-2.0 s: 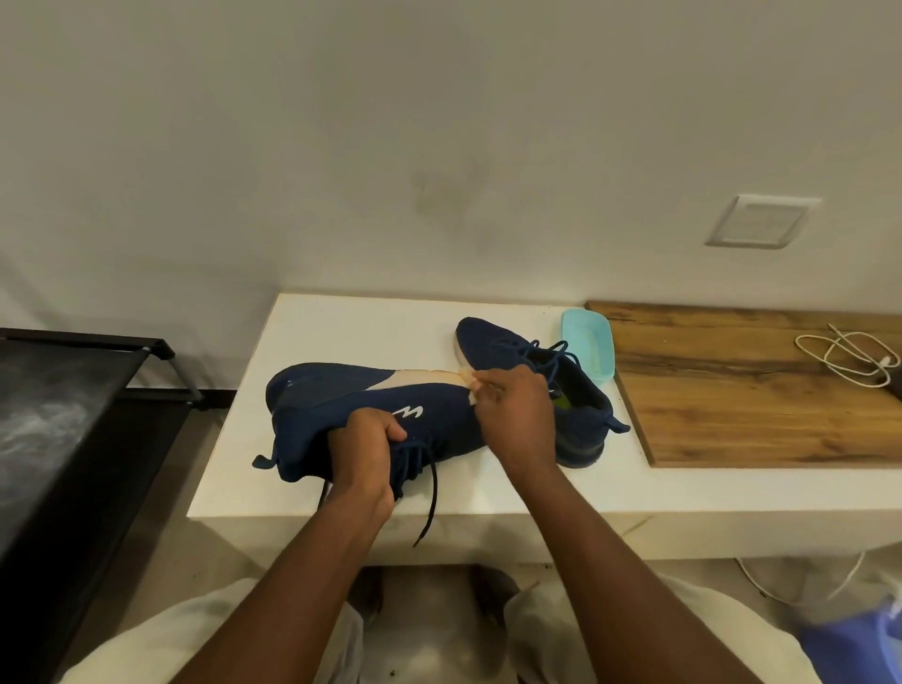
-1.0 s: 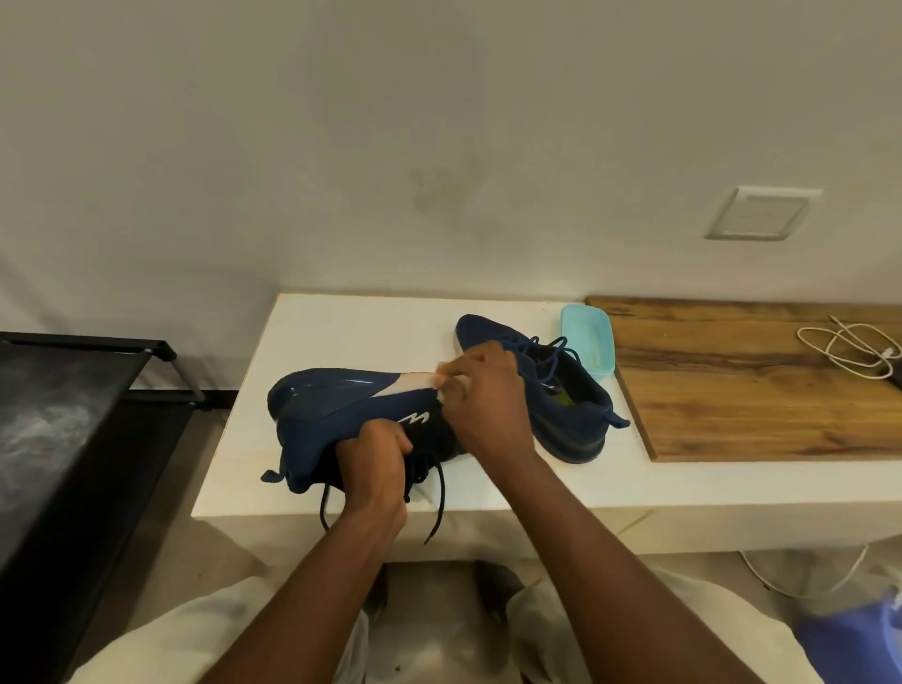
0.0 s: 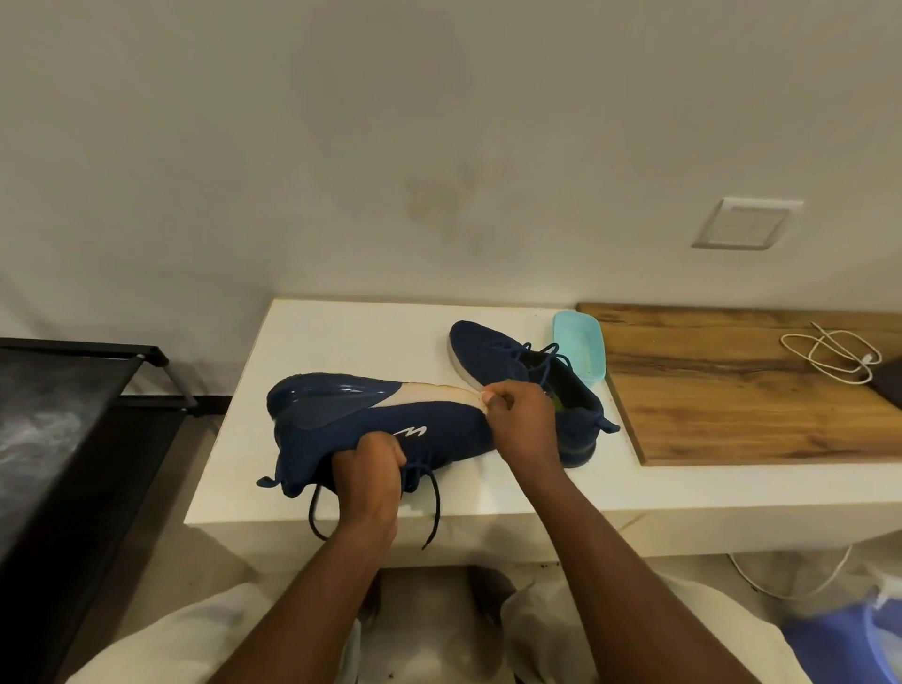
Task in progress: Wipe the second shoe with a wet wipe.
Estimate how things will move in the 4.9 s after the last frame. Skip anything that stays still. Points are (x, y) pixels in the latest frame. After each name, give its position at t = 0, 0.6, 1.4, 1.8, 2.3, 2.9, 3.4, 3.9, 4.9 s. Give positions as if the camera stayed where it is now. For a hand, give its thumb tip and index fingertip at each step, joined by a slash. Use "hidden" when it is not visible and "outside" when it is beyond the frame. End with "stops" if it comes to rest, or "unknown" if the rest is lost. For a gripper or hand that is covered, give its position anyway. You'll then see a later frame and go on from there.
navy blue sneaker: (362, 429) (365, 433) (378, 426) (392, 431) (379, 428) (364, 411) (366, 416) (364, 417) (355, 410)
crumpled beige wet wipe: (488, 401) (472, 426) (379, 408) (434, 397) (435, 393) (376, 401) (371, 389) (371, 389) (385, 396)
right hand: (504, 397)/(491, 410) (481, 425)/(465, 426) (394, 429)/(365, 419) (452, 409)/(437, 404) (454, 407)/(435, 407) (393, 420)/(373, 414) (384, 418)/(366, 412) (382, 417)/(365, 415) (387, 431)/(377, 420)

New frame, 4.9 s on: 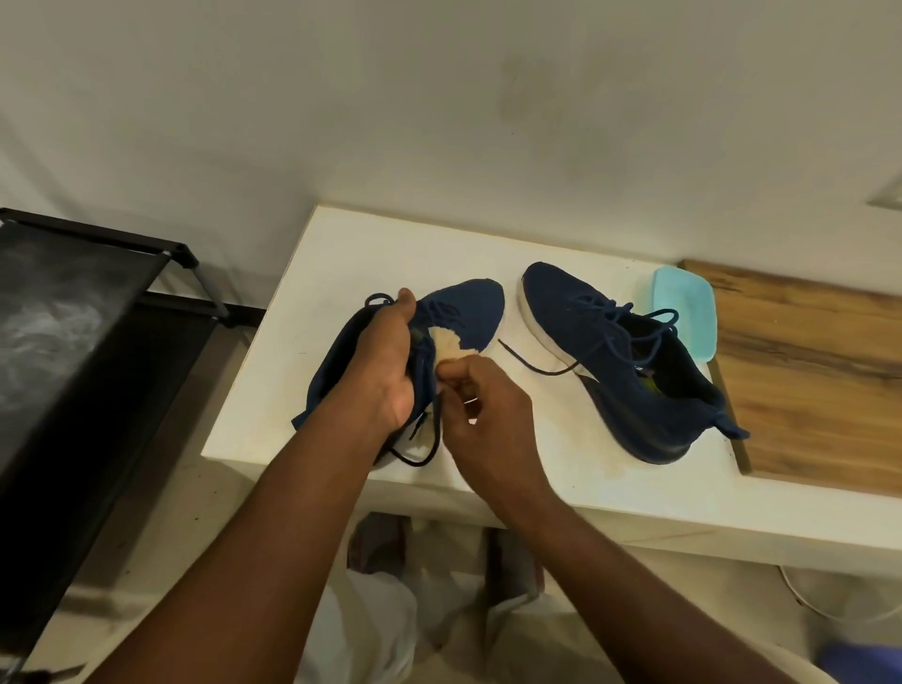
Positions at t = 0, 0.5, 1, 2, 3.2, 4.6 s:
navy blue sneaker: (404, 355) (415, 362) (411, 357) (418, 356) (424, 352) (401, 335)
crumpled beige wet wipe: (448, 347) (451, 364) (457, 364) (439, 364) (452, 333) (401, 377)
left hand: (412, 294)/(438, 319) (415, 288)/(451, 321) (397, 284)/(443, 312) (395, 275)/(458, 314) (460, 288)/(483, 311) (374, 278)/(387, 299)
right hand: (445, 391)/(435, 377) (449, 408)/(437, 395) (455, 414)/(443, 404) (444, 393)/(427, 384) (456, 372)/(446, 358) (420, 410)/(404, 399)

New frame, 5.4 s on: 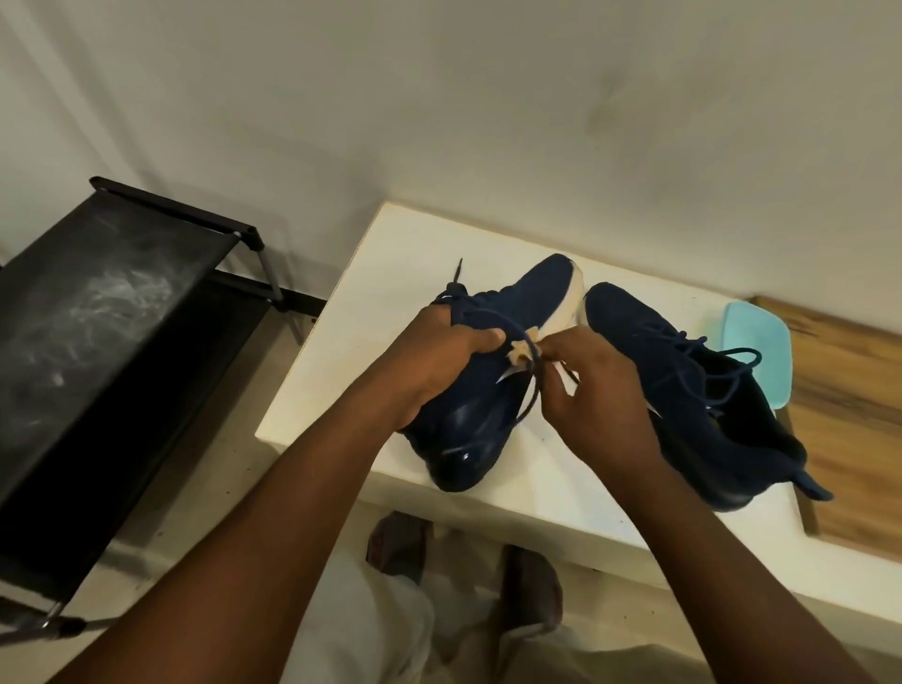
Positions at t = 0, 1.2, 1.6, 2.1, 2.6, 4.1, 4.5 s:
navy blue sneaker: (483, 371) (480, 375) (483, 369) (472, 339) (462, 315) (635, 295) (597, 293)
crumpled beige wet wipe: (524, 350) (498, 360) (481, 398) (482, 387) (497, 363) (639, 316) (606, 257)
left hand: (503, 334)/(489, 322) (480, 335)/(480, 327) (500, 331)/(482, 318) (484, 292)/(477, 295) (495, 300)/(491, 346) (596, 238)/(634, 237) (574, 246)/(633, 265)
right hand: (536, 364)/(526, 356) (513, 393)/(492, 390) (524, 410)/(497, 401) (515, 395)/(498, 391) (502, 426)/(484, 407) (651, 363)/(630, 355) (639, 318)/(619, 283)

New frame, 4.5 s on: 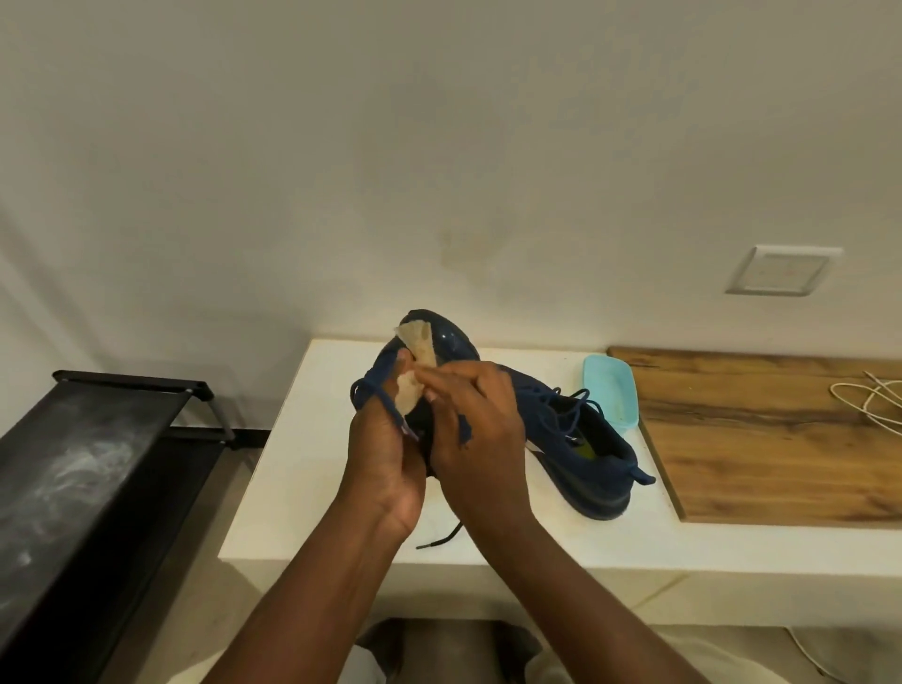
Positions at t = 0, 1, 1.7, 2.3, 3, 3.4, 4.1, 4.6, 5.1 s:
navy blue sneaker: (421, 381) (423, 404) (438, 412) (436, 410) (436, 427) (411, 438) (398, 459) (397, 462) (399, 466)
crumpled beige wet wipe: (414, 361) (422, 407) (482, 392) (470, 393) (394, 400) (437, 396) (414, 427) (434, 425) (455, 421)
left hand: (399, 358)/(439, 360) (354, 370)/(427, 371) (425, 376)/(427, 368) (436, 387)/(431, 373) (382, 395)/(422, 396) (361, 400)/(396, 395) (390, 418)/(418, 422) (429, 431)/(431, 439) (441, 453)/(434, 456)
right hand: (444, 390)/(425, 374) (442, 432)/(424, 424) (493, 401)/(489, 394) (477, 410)/(464, 397) (403, 451)/(391, 432) (453, 449)/(433, 420) (435, 468)/(405, 446) (452, 471)/(426, 451) (467, 460)/(449, 457)

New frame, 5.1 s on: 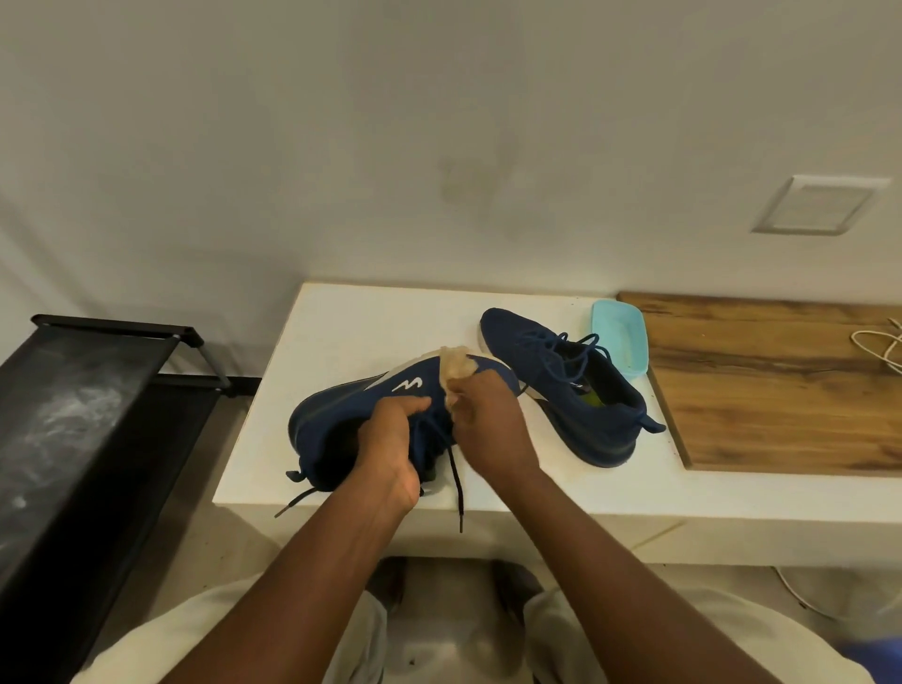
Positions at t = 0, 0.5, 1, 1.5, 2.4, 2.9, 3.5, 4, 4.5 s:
navy blue sneaker: (395, 413) (397, 424) (393, 421) (382, 402) (390, 408) (391, 408) (389, 406) (391, 396) (380, 392)
crumpled beige wet wipe: (455, 367) (439, 366) (406, 374) (424, 377) (423, 362) (451, 382) (449, 383) (440, 373) (428, 373)
left hand: (440, 400)/(433, 403) (452, 419)/(453, 419) (406, 390)/(431, 382) (357, 353)/(402, 366) (423, 364)/(431, 372) (423, 368)/(429, 374) (411, 367)/(424, 373) (374, 346)/(411, 360) (369, 327)/(402, 347)
right hand: (468, 408)/(448, 405) (453, 396)/(441, 382) (431, 396)/(409, 384) (433, 403)/(415, 398) (444, 393)/(430, 399) (457, 391)/(453, 400) (449, 394)/(448, 387) (444, 384)/(442, 368) (429, 384)/(422, 372)

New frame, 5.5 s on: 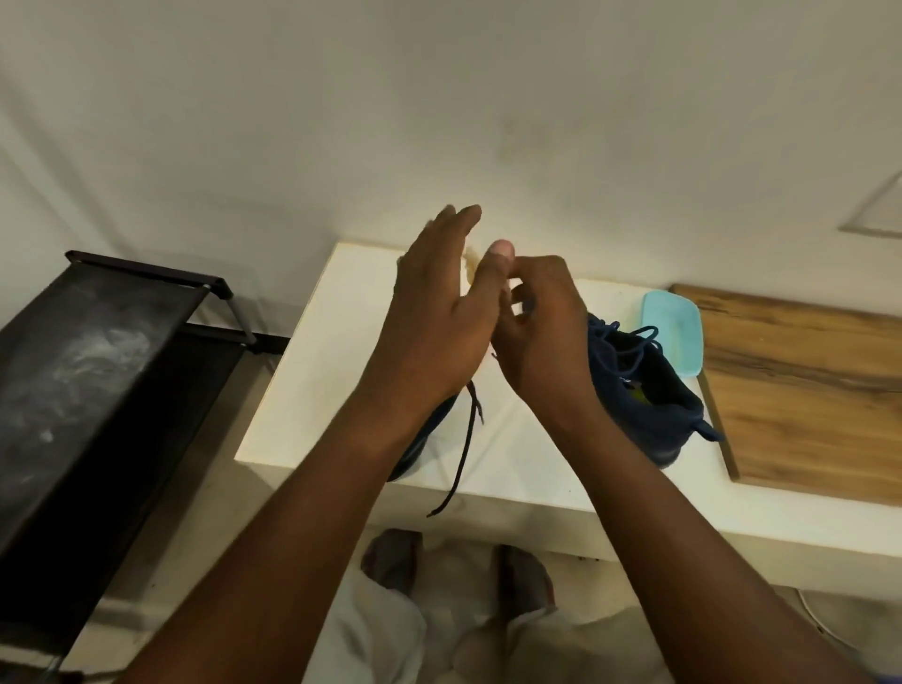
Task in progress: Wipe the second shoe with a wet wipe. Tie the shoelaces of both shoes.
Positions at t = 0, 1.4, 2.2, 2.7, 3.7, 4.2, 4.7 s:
navy blue sneaker: (634, 388) (634, 388) (578, 411) (587, 409) (580, 408) stops
crumpled beige wet wipe: (472, 264) (680, 328) (688, 326) stops
left hand: (503, 237)/(486, 201) (678, 329)/(650, 274) (535, 369)/(540, 359) (574, 313)/(562, 281) (585, 339)/(574, 334) (633, 332)/(627, 373) (602, 354)/(610, 341)
right hand: (489, 280)/(486, 268) (698, 326)/(681, 309) (664, 374)/(664, 377) (704, 301)/(682, 317) (636, 330)/(640, 341) (633, 315)/(607, 322) (609, 370)/(622, 357)

